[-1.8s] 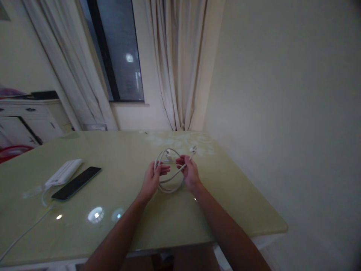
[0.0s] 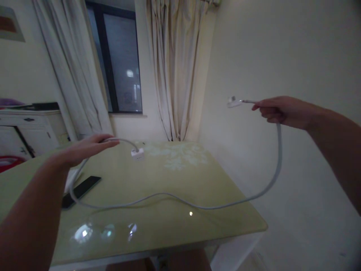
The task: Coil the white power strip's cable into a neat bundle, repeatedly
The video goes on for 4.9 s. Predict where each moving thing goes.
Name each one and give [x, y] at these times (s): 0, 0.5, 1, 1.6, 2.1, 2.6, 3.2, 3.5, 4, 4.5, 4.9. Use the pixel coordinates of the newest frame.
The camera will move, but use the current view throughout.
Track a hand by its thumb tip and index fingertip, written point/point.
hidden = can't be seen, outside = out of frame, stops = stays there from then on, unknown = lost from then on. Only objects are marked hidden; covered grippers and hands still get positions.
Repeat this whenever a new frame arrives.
white power strip with cable: [169, 194] [161, 167] [158, 158] [163, 173] [163, 167] [152, 169] [154, 170] [155, 170] [152, 169] [151, 172] [150, 171]
left hand: [104, 124]/[109, 128] [92, 91]/[92, 98] [137, 148]/[136, 152] [165, 189]/[163, 191] [159, 179]/[162, 168] [116, 169]/[118, 170] [163, 178]/[164, 174] [164, 179]/[167, 178] [148, 168]/[151, 170] [143, 167]/[148, 167] [148, 170]/[154, 172]
right hand: [259, 102]/[254, 112] [219, 69]/[219, 73] [192, 154]/[187, 158] [170, 173]/[169, 176] [165, 177]/[166, 181] [171, 173]/[174, 179] [161, 179]/[163, 182] [168, 174]/[169, 176] [159, 188]/[154, 177] [161, 187]/[156, 181] [157, 189]/[156, 189]

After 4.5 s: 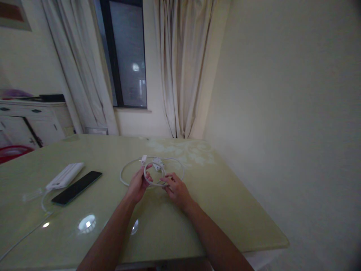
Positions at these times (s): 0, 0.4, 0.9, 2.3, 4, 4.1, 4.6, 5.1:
white power strip with cable: [155, 170] [154, 169] [154, 168] [147, 178] [154, 174] [155, 174] [158, 173] [160, 174]
left hand: [147, 165]/[151, 165] [152, 167]/[157, 170] [156, 174]/[152, 174] [151, 167]/[149, 173] [166, 180]/[153, 164] [165, 178]/[153, 164] [165, 173]/[160, 169] [169, 175]/[166, 170]
right hand: [165, 187]/[160, 180] [161, 189]/[159, 189] [166, 179]/[164, 180] [150, 197]/[149, 194] [167, 185]/[164, 182] [167, 185]/[165, 180] [180, 172]/[176, 175] [184, 170]/[182, 173]

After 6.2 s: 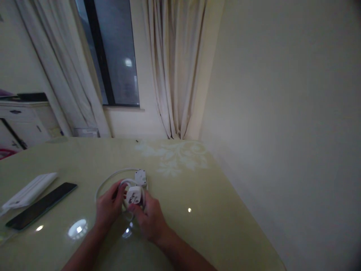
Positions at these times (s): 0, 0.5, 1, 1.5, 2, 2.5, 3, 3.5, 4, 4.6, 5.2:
white power strip with cable: [133, 190] [138, 187] [143, 184] [136, 182] [133, 186] [139, 182] [149, 185] [150, 189] [148, 190] [148, 189] [143, 190]
left hand: [126, 186]/[126, 182] [134, 185]/[134, 173] [160, 208]/[165, 191] [143, 196]/[148, 198] [135, 186]/[141, 187] [155, 207]/[156, 188] [155, 205]/[159, 186] [147, 199]/[159, 198] [148, 197]/[158, 193] [145, 194]/[151, 199] [147, 199]/[148, 214]
right hand: [129, 205]/[132, 198] [142, 196]/[139, 206] [165, 183]/[159, 188] [137, 205]/[139, 193] [134, 204]/[135, 192] [154, 189]/[151, 196] [156, 188]/[154, 193] [155, 189]/[151, 186] [152, 191]/[150, 181] [157, 188]/[153, 185] [151, 192]/[146, 195]

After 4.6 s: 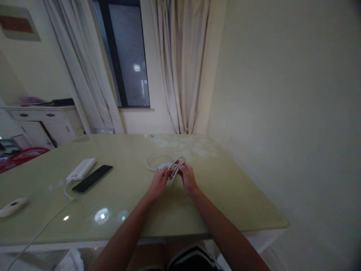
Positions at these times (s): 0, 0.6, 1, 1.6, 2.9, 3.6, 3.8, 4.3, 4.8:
white power strip with cable: [171, 166] [168, 166] [165, 166] [164, 165] [167, 158] [167, 170] [169, 170] [173, 166] [165, 164]
left hand: [170, 169]/[173, 176] [173, 171]/[173, 184] [158, 164]/[164, 176] unknown
right hand: [179, 164]/[175, 163] [175, 166]/[170, 171] [159, 185]/[159, 176] [162, 180]/[161, 182] [174, 170]/[171, 164] [170, 171]/[167, 174] [176, 165]/[173, 167] [183, 160]/[181, 162] [171, 166]/[168, 166]

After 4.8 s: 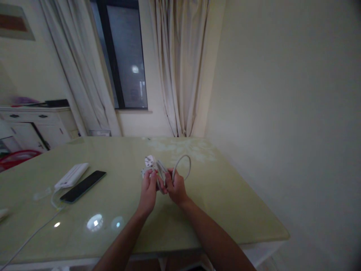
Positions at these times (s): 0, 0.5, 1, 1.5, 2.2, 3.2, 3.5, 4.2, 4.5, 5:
white power strip with cable: [161, 170] [163, 169] [162, 172] [168, 174] [164, 173] [166, 170] [163, 170] [161, 175] [162, 166] [168, 167]
left hand: [157, 171]/[158, 174] [157, 161]/[158, 165] [151, 160]/[152, 167] [164, 169]/[165, 172] [165, 170]/[166, 166] [165, 170]/[166, 178] [163, 170]/[162, 181] [160, 168]/[164, 176] [159, 161]/[162, 173] [169, 152]/[173, 162]
right hand: [167, 172]/[165, 172] [167, 169]/[163, 171] [158, 179]/[157, 179] [168, 175]/[166, 177] [164, 180]/[163, 174] [160, 187]/[163, 186] [161, 184]/[165, 185] [176, 173]/[172, 174] [157, 190]/[161, 180] [172, 178]/[169, 185]

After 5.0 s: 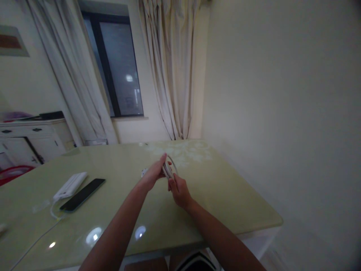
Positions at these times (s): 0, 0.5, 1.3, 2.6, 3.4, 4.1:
white power strip with cable: [166, 168] [166, 169] [173, 173] [168, 177] [166, 176] [192, 164]
left hand: [166, 153]/[171, 163] [177, 179]/[180, 178] [179, 189]/[179, 182] [177, 191]/[174, 194] [170, 152]/[168, 155] [160, 174]/[163, 176]
right hand: [170, 178]/[168, 186] [183, 165]/[180, 176] [184, 161]/[178, 169] [176, 169]/[171, 175] [167, 178]/[165, 177] [204, 147]/[200, 155]

